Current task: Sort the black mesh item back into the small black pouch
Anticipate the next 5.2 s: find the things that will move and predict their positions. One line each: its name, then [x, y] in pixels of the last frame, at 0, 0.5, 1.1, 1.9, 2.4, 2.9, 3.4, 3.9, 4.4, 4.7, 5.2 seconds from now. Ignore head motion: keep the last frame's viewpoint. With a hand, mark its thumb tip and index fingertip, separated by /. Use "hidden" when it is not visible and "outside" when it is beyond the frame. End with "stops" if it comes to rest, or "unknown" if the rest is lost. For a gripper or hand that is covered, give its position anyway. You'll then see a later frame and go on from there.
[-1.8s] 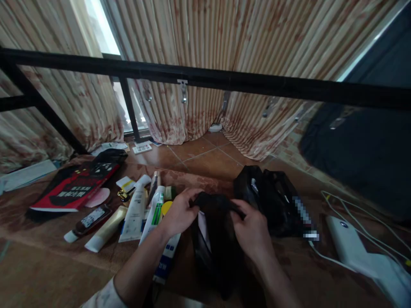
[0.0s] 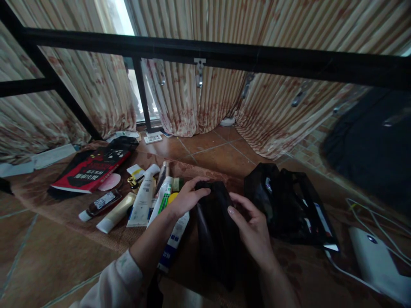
small black mesh pouch: [217, 229] [218, 230] [225, 206] [213, 198] [210, 197] stops
left hand: [210, 191]/[211, 182] [213, 188]/[212, 179] [241, 275]/[231, 244] [211, 204]/[207, 182] [212, 203]/[213, 174] [214, 204]/[213, 198] [214, 207]/[207, 210] [218, 222]/[220, 205] [216, 213]/[214, 216] [220, 216]/[216, 219] [220, 211]/[222, 213]
right hand: [229, 208]/[229, 195] [225, 212]/[227, 193] [242, 197]/[241, 190] [220, 219]/[222, 204] [218, 217]/[219, 202] [220, 216]/[213, 211] [217, 219]/[216, 210] [221, 219]/[218, 221] [219, 220]/[217, 213] [219, 219]/[218, 218] [223, 218]/[220, 220]

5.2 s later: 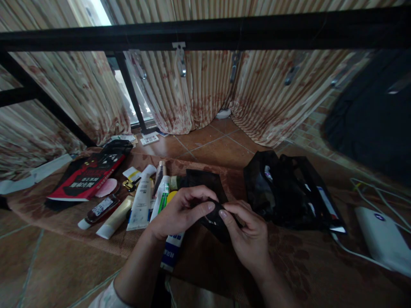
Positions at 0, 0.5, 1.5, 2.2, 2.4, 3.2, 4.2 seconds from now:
left hand: [217, 206]/[219, 207] [218, 206]/[220, 209] [218, 206]/[217, 207] [215, 204]/[213, 208] [211, 202]/[209, 204] [212, 210]/[210, 211] [211, 209]/[210, 210]
right hand: [222, 213]/[219, 215] [220, 213]/[218, 211] [223, 214]/[222, 216] [220, 216]/[220, 211] [220, 216]/[220, 213] [215, 222]/[218, 211] [220, 217]/[219, 218]

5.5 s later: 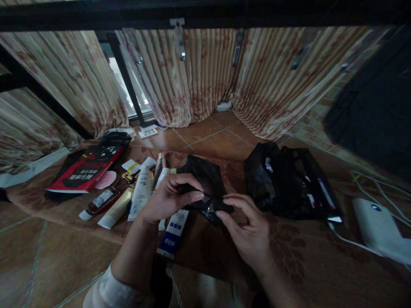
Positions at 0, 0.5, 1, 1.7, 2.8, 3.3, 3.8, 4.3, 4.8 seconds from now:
small black mesh pouch: [205, 187] [205, 185] [204, 184] [204, 185] [218, 197] [230, 196] [229, 195] [230, 194] [229, 190]
left hand: [206, 197]/[205, 197] [207, 197]/[206, 198] [203, 194]/[200, 193] [204, 196]/[202, 194] [210, 217]/[230, 185] [225, 207]/[236, 177] [235, 222]/[249, 184] [239, 213]/[250, 186] [243, 217]/[252, 213]
right hand: [221, 212]/[224, 205] [221, 209]/[222, 211] [222, 214]/[225, 202] [226, 208]/[224, 210] [251, 212]/[246, 205] [242, 233]/[250, 225] [239, 226]/[251, 209] [242, 219]/[240, 210] [246, 218]/[242, 212]

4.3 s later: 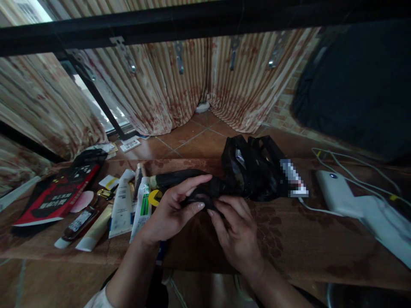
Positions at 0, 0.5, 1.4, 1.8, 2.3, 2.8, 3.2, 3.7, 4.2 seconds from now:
left hand: [206, 206]/[212, 179] [209, 208]/[216, 203] [211, 204]/[211, 197] [208, 201]/[212, 199] [210, 203]/[213, 196] [214, 202]/[209, 183] [211, 202]/[205, 182] [211, 200]/[208, 184] [213, 206]/[218, 196]
right hand: [214, 211]/[210, 204] [215, 210]/[211, 204] [217, 207]/[213, 206] [218, 205]/[214, 201] [213, 204]/[219, 186] [212, 203]/[215, 189] [213, 205]/[211, 193] [214, 203]/[210, 200] [217, 204]/[211, 203]

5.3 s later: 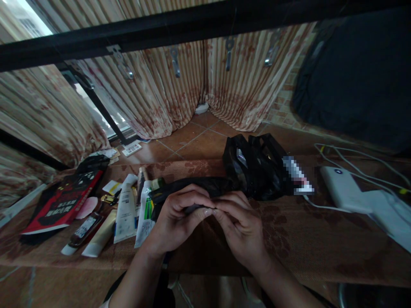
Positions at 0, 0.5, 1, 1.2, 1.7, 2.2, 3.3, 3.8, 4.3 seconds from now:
small black mesh pouch: [193, 190] [195, 189] [192, 188] [192, 190] [193, 190] [187, 188] [185, 188] [187, 186] [186, 184]
left hand: [215, 211]/[220, 210] [200, 205]/[204, 206] [191, 200]/[193, 202] [192, 198]/[193, 203] [191, 199]/[194, 199] [200, 208]/[205, 203] [193, 205]/[194, 204] [194, 198]/[192, 198] [201, 209]/[207, 194]
right hand: [215, 210]/[208, 209] [214, 212]/[219, 195] [209, 211]/[208, 199] [210, 208]/[208, 200] [209, 203]/[210, 205] [206, 205]/[206, 206] [210, 205]/[209, 197] [212, 204]/[211, 204] [215, 200]/[213, 204]

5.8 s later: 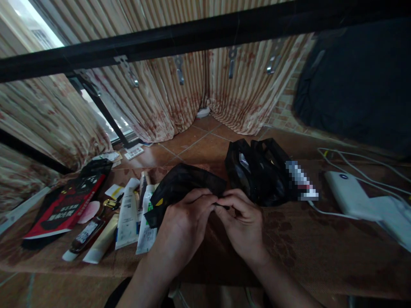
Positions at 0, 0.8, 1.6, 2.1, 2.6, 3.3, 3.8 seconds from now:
small black mesh pouch: [185, 187] [185, 187] [185, 188] [207, 199] [215, 214] [200, 212] [203, 206]
left hand: [211, 205]/[221, 200] [206, 207]/[216, 201] [210, 207]/[219, 208] [180, 185]/[180, 182] [180, 202]/[186, 208] [192, 197]/[168, 173] [181, 200]/[177, 170]
right hand: [216, 205]/[216, 207] [219, 207]/[214, 205] [220, 208]/[216, 211] [236, 217]/[247, 239] [265, 196]/[262, 209] [204, 202]/[206, 190] [215, 193]/[216, 182]

